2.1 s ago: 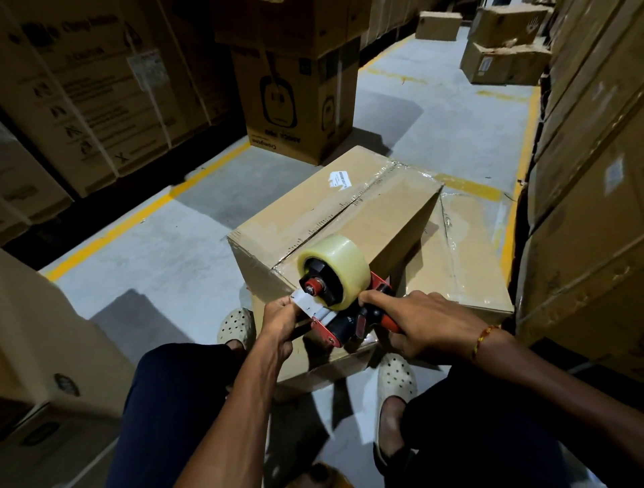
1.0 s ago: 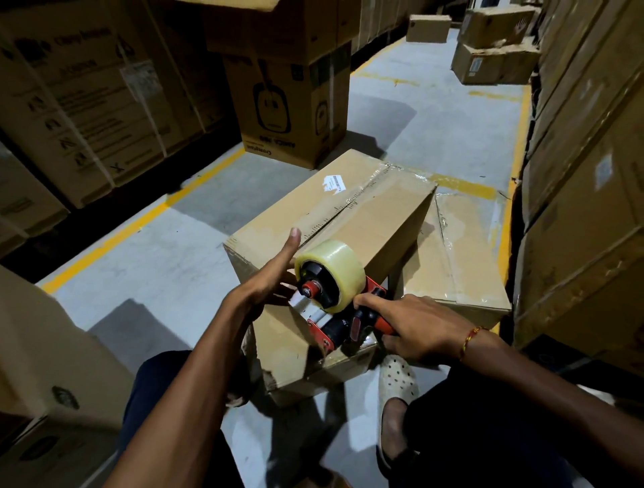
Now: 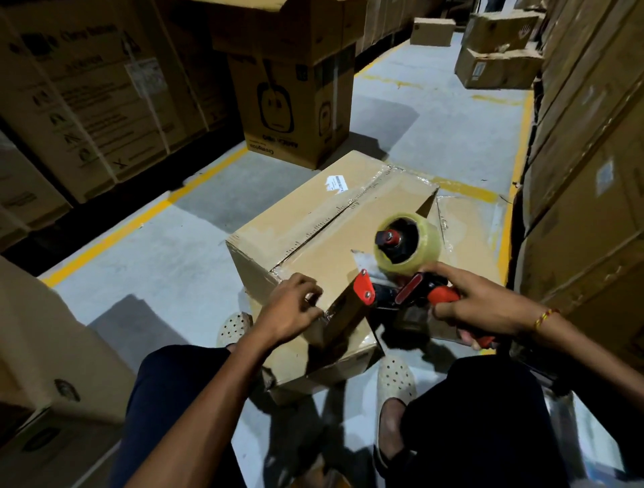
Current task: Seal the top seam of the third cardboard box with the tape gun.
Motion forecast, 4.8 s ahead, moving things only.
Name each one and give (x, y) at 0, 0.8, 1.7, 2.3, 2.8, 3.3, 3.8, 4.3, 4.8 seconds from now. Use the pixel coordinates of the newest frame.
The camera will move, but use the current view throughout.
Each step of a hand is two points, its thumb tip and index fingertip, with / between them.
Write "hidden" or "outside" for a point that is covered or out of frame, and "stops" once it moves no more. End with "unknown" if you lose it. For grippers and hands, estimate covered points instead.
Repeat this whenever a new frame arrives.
red and black tape gun: (404, 274) (348, 225) (327, 215) stops
beige cardboard box with white label: (334, 229) (328, 238) (324, 240) (316, 240) stops
left hand: (322, 310)/(318, 296) (294, 301)/(287, 302) (251, 278)/(262, 298) (240, 274)/(251, 272) (247, 280)/(243, 279) (246, 281)/(243, 281) (248, 281)/(246, 281) stops
right hand: (436, 308)/(414, 269) (353, 257)/(354, 224) (330, 233)/(337, 224) (282, 303)/(279, 289) (274, 300)/(279, 290) (265, 307)/(277, 286) (272, 321)/(277, 293) (259, 321)/(276, 295) (252, 288)/(260, 279)

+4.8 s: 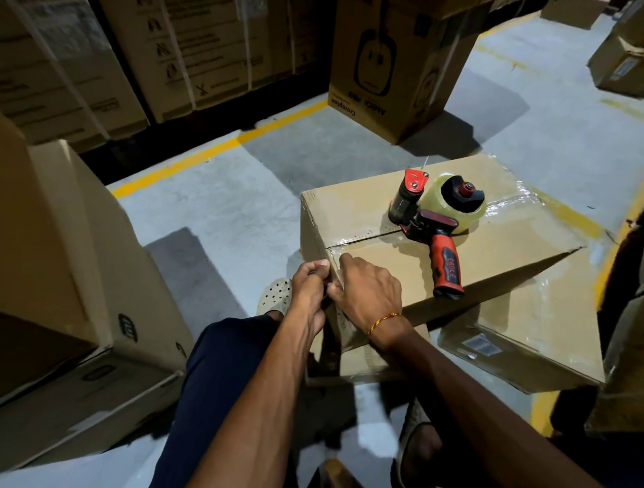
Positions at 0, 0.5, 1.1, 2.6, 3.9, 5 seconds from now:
red and black tape gun: (439, 215) (439, 215) (439, 215) (439, 215) (439, 215) (505, 215)
beige cardboard box with white label: (423, 247) (424, 248) (425, 247) (427, 244) (430, 246) (439, 240)
left hand: (328, 265)/(327, 266) (315, 287)/(316, 269) (343, 248)/(318, 224) (318, 190)/(312, 207) (361, 269)/(347, 242) (402, 252)/(395, 235)
right hand: (334, 277)/(343, 268) (332, 279)/(344, 264) (355, 265)/(358, 271) (330, 265)/(347, 259) (374, 303)/(380, 283) (478, 245)/(486, 249)

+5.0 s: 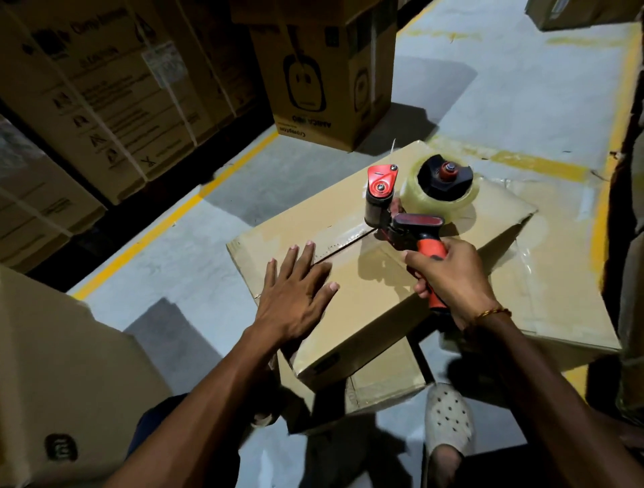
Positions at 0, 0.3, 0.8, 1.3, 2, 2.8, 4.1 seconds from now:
red and black tape gun: (420, 211) (454, 195) (555, 192) (569, 192) (546, 203) (470, 221) outside
beige cardboard box with white label: (370, 254) (381, 249) (373, 245) (388, 241) (390, 264) (392, 277) (371, 379)
left hand: (332, 280)/(328, 261) (389, 252)/(376, 230) (503, 202)/(477, 184) (503, 212)/(490, 208) (463, 182)/(441, 163) (383, 213)/(370, 192) (307, 328)/(281, 305)
right hand: (403, 251)/(416, 251) (444, 234)/(452, 236) (523, 223)/(538, 235) (539, 220)/(552, 234) (524, 232)/(534, 241) (460, 254)/(468, 266) (468, 370)/(472, 361)

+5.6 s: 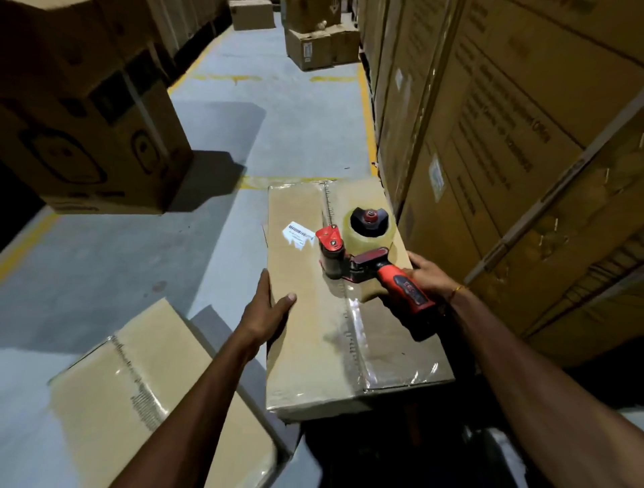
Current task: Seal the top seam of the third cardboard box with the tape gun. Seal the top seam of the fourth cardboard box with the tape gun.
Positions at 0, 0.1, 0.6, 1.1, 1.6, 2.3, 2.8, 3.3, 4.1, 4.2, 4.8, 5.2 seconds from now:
beige cardboard box with white label: (344, 294) (343, 294) (342, 302) (344, 288) (342, 240) (336, 237) stops
left hand: (296, 291)/(278, 269) (292, 298)/(271, 272) (337, 419)/(293, 348) (319, 384)/(299, 354) (328, 306)/(308, 291) (164, 449)/(162, 468) outside unknown
right hand: (397, 276)/(392, 260) (402, 280)/(396, 263) (370, 384)/(383, 368) (403, 368)/(388, 345) (397, 292)/(381, 274) (231, 441)/(232, 428) outside unknown

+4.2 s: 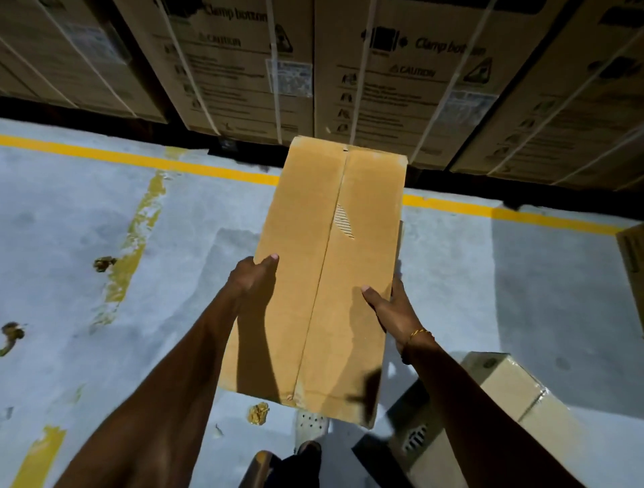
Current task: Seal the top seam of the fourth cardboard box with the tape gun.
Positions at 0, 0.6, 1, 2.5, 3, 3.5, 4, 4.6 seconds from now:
long orange-brown cardboard box: (322, 270) (426, 303) (535, 428) outside outside outside stops
left hand: (276, 250)/(253, 260) (424, 324)/(385, 316) outside/(548, 476) (499, 477)/(480, 450) outside outside outside outside
right hand: (362, 281)/(388, 269) (547, 377)/(556, 358) outside outside outside outside outside outside

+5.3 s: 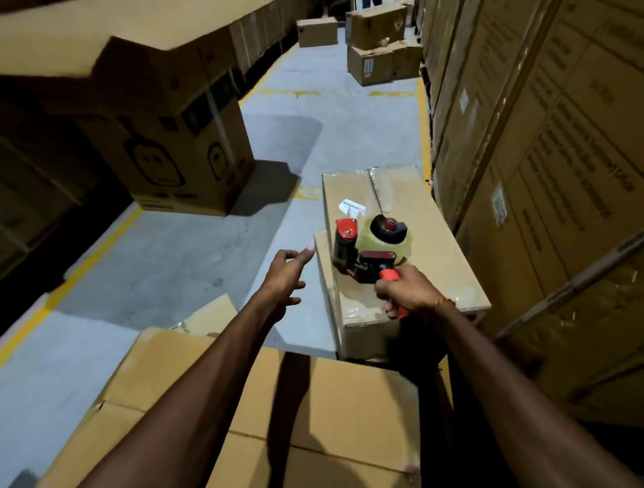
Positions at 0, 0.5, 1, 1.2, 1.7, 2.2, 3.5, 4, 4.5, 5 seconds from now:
red and black tape gun: (374, 254) (250, 351) (159, 438) (148, 452) (108, 483) (129, 413) (153, 421) (160, 398) (162, 397) (167, 397)
left hand: (312, 244)/(303, 255) (184, 339)/(196, 339) (46, 463)/(118, 426) (24, 476)/(104, 444) outside/(62, 478) (81, 476)/(89, 424) (81, 410)/(75, 429) (87, 395)/(90, 402) stops
right hand: (380, 292)/(381, 291) (249, 406)/(277, 384) outside outside outside outside/(127, 468) (190, 463)/(180, 421) (194, 425)/(179, 394) (189, 426)/(183, 392) (192, 425)/(185, 389)

